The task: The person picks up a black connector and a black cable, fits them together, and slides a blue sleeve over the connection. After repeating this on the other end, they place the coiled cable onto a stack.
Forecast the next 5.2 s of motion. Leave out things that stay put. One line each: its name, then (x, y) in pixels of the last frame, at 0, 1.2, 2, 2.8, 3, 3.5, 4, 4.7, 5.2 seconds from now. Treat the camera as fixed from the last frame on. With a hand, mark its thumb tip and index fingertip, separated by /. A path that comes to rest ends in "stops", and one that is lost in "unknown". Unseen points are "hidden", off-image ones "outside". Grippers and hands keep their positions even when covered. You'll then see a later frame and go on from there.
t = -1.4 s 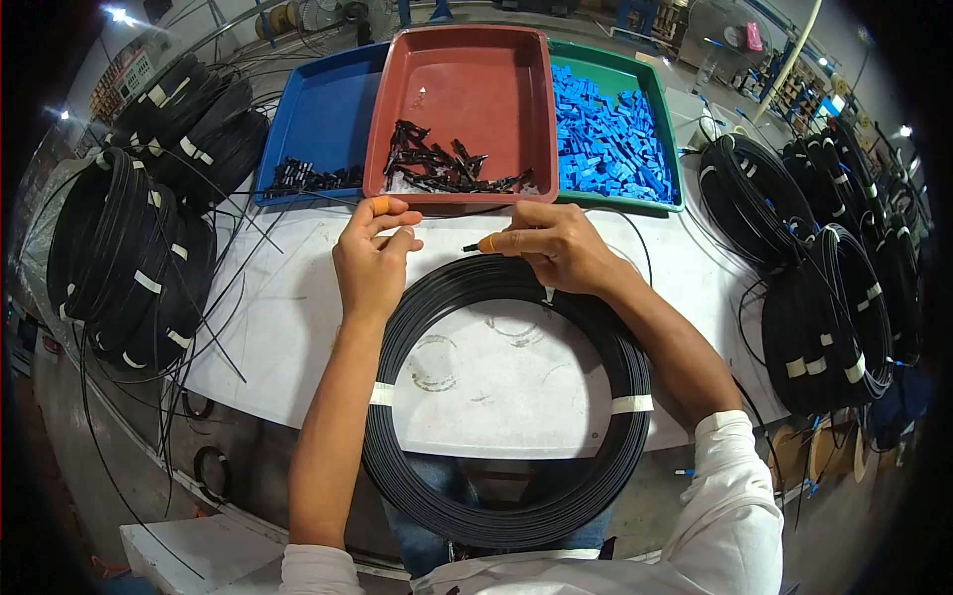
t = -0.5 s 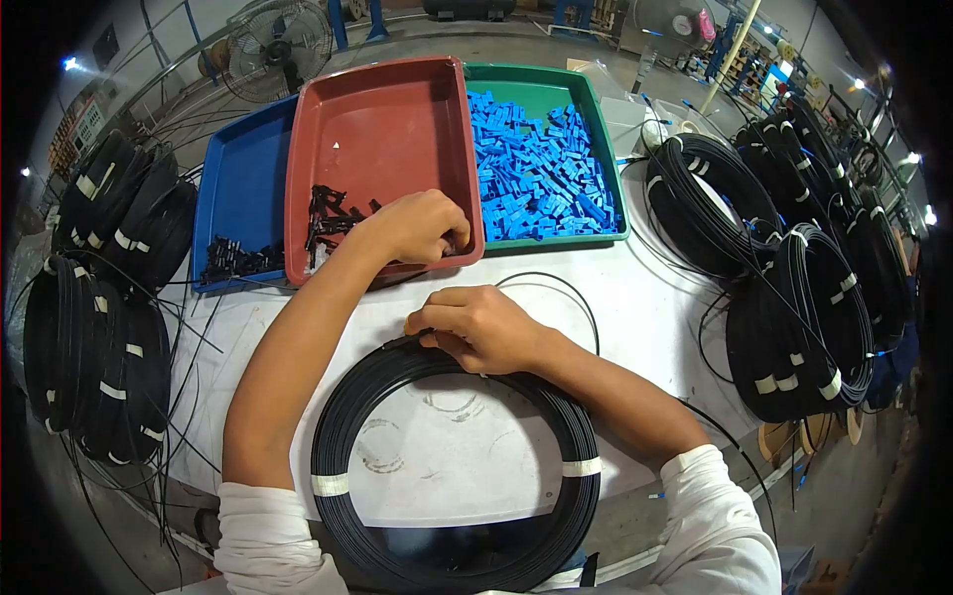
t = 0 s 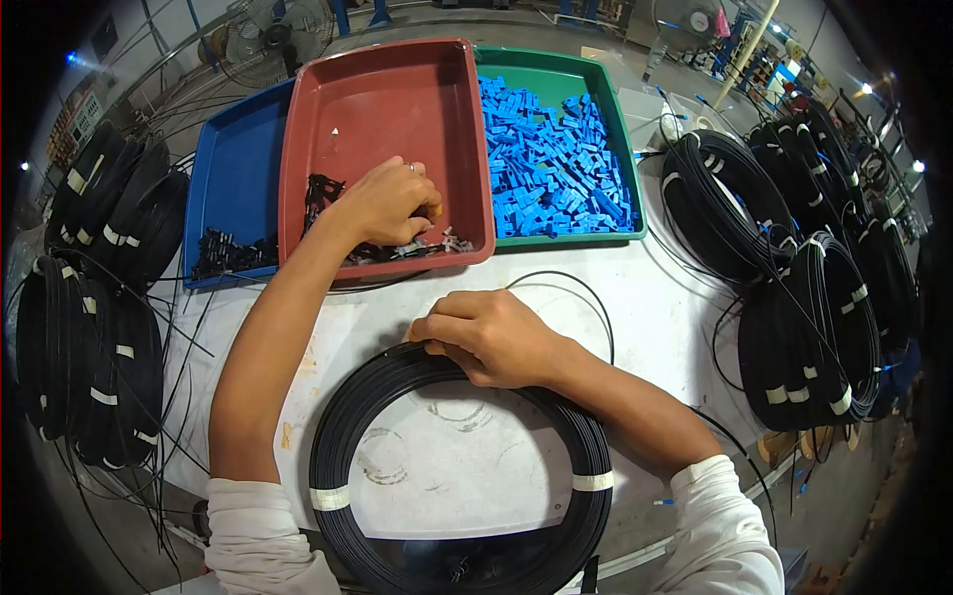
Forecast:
coiled black cable: (460, 476) (440, 508) (436, 507) (461, 494) (468, 491) (484, 438) (491, 440) (471, 492) (455, 500)
black connector: (399, 350) (385, 345) (373, 369) (391, 364) (389, 368) hidden hidden hidden (393, 385)
blue connector sleeve: hidden hidden hidden hidden hidden hidden hidden (529, 122) (324, 385)
left hand: (425, 231)/(430, 220) (348, 361)/(333, 347) (360, 377)/(348, 366) (371, 370)/(369, 359) (363, 376)/(366, 357) (398, 364)/(389, 345) (507, 133)/(530, 129) (530, 136)/(529, 119) (317, 395)/(314, 379)
right hand: (435, 353)/(421, 337) (440, 351)/(401, 348) (428, 371)/(391, 370) (419, 374)/(408, 357) (420, 380)/(408, 358) (429, 386)/(414, 363) (425, 386)/(420, 361) (421, 395)/(408, 372) (417, 394)/(398, 378)

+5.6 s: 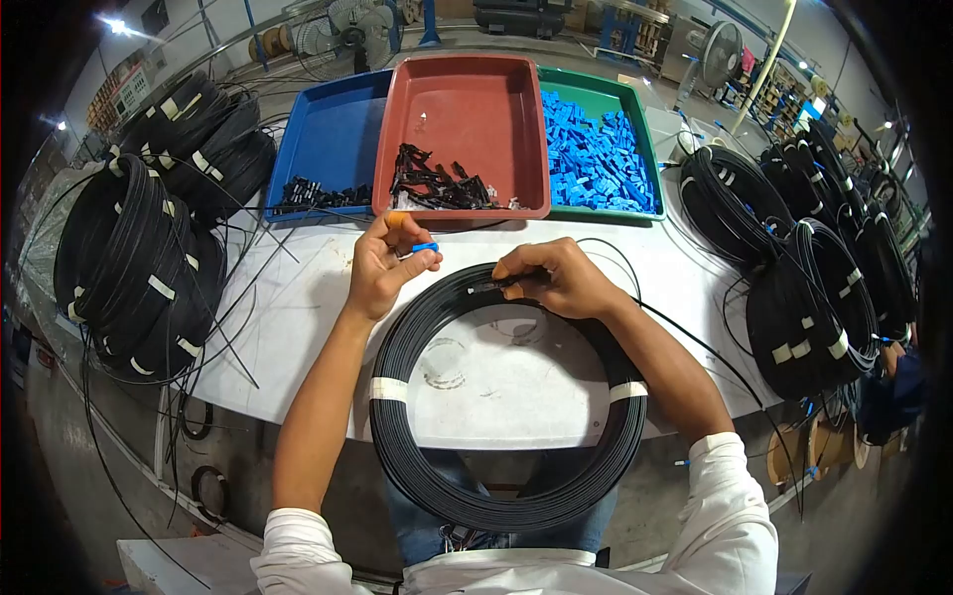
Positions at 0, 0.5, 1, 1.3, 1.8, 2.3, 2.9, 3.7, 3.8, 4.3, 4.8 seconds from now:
blue connector sleeve: (424, 248) (424, 257) (442, 257) (450, 265) (448, 265) (452, 272) (448, 279) (466, 272) (465, 271) (469, 278) (439, 246)
left hand: (429, 255)/(417, 235) (429, 266)/(411, 257) (436, 268)/(434, 243) (450, 275)/(443, 258) (444, 268)/(444, 256) (450, 280)/(445, 266) (445, 287)/(441, 274) (467, 286)/(456, 269) (467, 285)/(455, 269) (470, 294)/(458, 275) (445, 267)/(431, 248)
right hand: (520, 286)/(500, 274) (524, 290)/(502, 280) (522, 291)/(501, 277) (515, 288)/(496, 275) (518, 285)/(494, 267) (517, 287)/(497, 270) (524, 289)/(495, 272) (517, 301)/(485, 277) (516, 303)/(482, 280) (519, 311)/(482, 287) (520, 287)/(507, 266)

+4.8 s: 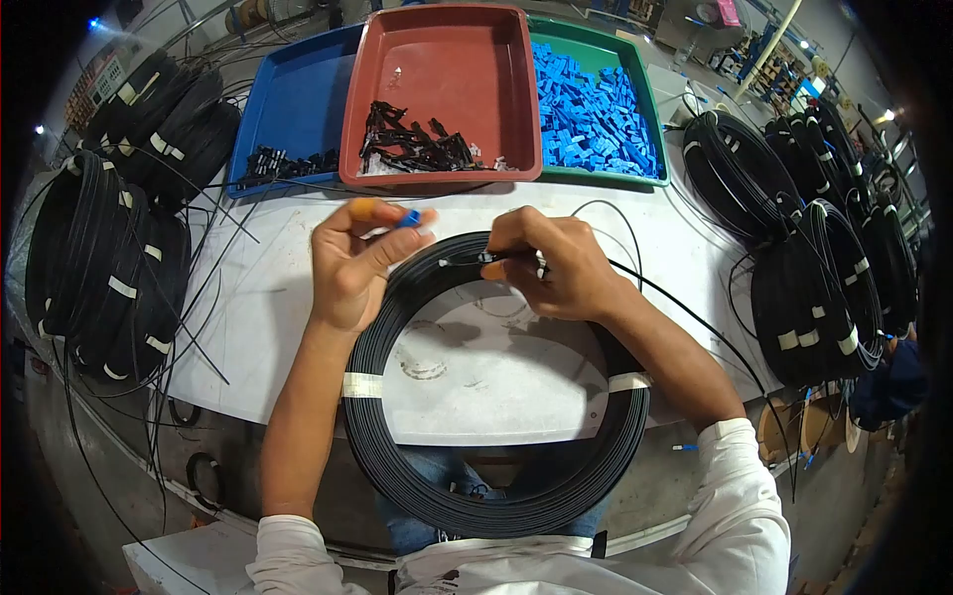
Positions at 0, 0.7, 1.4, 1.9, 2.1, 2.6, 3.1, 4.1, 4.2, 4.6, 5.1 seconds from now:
coiled black cable: (496, 385) (491, 387) (494, 387) (496, 388) (494, 389) (480, 375) (498, 397) (501, 468) (492, 487) (475, 565) (471, 533)
black connector: (468, 260) (478, 243) (480, 252) (475, 243) (474, 254) (471, 275) (396, 257) (408, 287) (405, 293) (426, 393) (411, 322)
blue connector sleeve: (410, 219) (434, 252) (443, 259) (448, 247) (447, 259) (447, 285) (373, 269) (383, 289) (380, 295) (398, 391) (383, 319)
left hand: (417, 243)/(400, 221) (438, 262)/(383, 170) (443, 269)/(404, 179) (451, 260)/(413, 182) (454, 267)/(425, 191) (452, 291)/(412, 237) (354, 337)/(315, 248) (475, 565)/(517, 563) (469, 591)/(518, 593) outside (264, 531)/(351, 504)
right hand: (508, 264)/(493, 241) (508, 242)/(533, 195) (504, 257)/(520, 211) (498, 245)/(502, 205) (504, 251)/(504, 243) (505, 275)/(494, 271) (495, 301)/(471, 263) (586, 553)/(557, 510) (573, 529)/(558, 517) (566, 561)/(583, 555) (547, 562)/(560, 565)

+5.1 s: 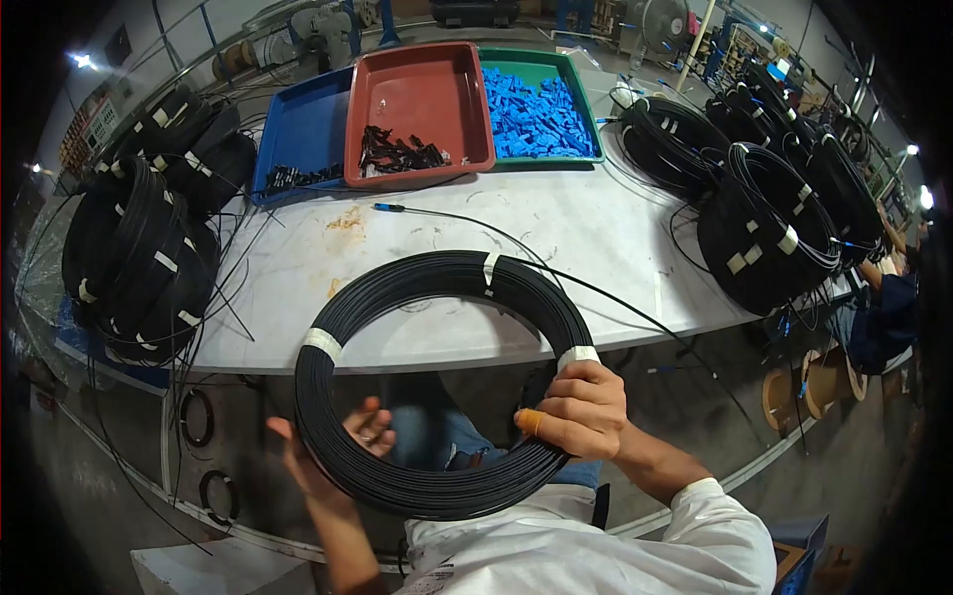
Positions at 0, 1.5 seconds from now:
coiled black cable: (445, 384) outside
left hand: (276, 420)/(354, 394) outside

